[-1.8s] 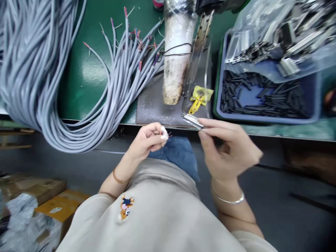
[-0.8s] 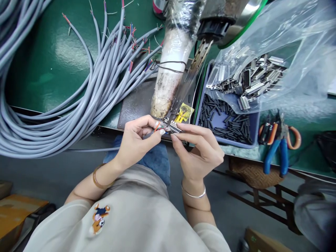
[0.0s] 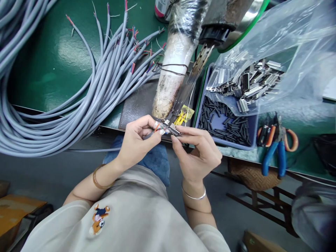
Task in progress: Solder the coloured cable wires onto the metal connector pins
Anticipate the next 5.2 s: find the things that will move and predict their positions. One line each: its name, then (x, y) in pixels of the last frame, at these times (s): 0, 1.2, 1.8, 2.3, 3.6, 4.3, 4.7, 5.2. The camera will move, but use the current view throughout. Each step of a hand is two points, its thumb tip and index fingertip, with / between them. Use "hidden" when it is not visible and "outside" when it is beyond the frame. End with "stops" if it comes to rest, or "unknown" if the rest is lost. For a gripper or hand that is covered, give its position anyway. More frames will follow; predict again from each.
metal multi-pin connector: (170, 128) (168, 137) (168, 138) (168, 143) (169, 127) stops
grey cable with coloured wires: (101, 150) (94, 159) (96, 159) (99, 154) (102, 150) (103, 150) (100, 151) (99, 152)
thin solder wire: (190, 103) (192, 113) (194, 108) (189, 108) (189, 102) stops
left hand: (169, 132)/(158, 134) (170, 148)/(158, 145) (170, 145)/(157, 144) (166, 148)/(170, 152) (161, 131)/(159, 134) stops
right hand: (171, 135)/(175, 140) (174, 142)/(175, 146) (173, 146)/(176, 151) (170, 144)/(177, 150) (172, 135)/(175, 140) (171, 137)/(174, 142) (172, 133)/(175, 138) (171, 135)/(172, 140)

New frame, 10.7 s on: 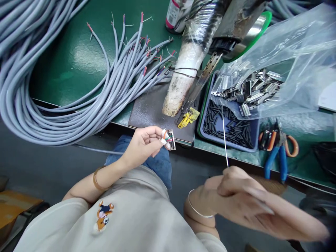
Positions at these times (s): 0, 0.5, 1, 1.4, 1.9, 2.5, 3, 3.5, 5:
metal multi-pin connector: (172, 139) (171, 147) (169, 142) (167, 141) (171, 148) (168, 138) (171, 141) (172, 133) (176, 126)
grey cable with coloured wires: (103, 151) (103, 152) (103, 152) (104, 153) (107, 151) (103, 150) (106, 150) (109, 148) (114, 143)
thin solder wire: hidden (195, 120) (190, 122) (189, 119) (189, 120) (192, 131) (194, 127) (194, 115) (198, 106)
left hand: (172, 142)/(166, 141) (171, 155)/(168, 148) (171, 153)/(166, 146) (172, 148)/(164, 145) (166, 157)/(170, 158) (168, 151)/(163, 144) (174, 151)/(162, 145) (176, 143)/(163, 139) (174, 130)/(167, 133)

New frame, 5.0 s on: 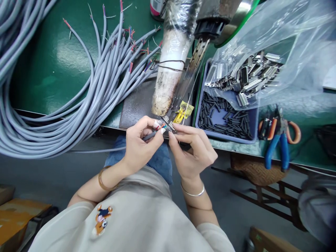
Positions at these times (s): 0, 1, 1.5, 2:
thin solder wire: (189, 102) (189, 100) (198, 113) (188, 103)
left hand: (166, 130)/(158, 133) (167, 131)/(159, 131) (170, 138)/(158, 133) (167, 132)/(158, 132)
right hand: (170, 133)/(173, 138) (168, 133)/(172, 141) (208, 149)/(225, 145) (171, 135)/(173, 140)

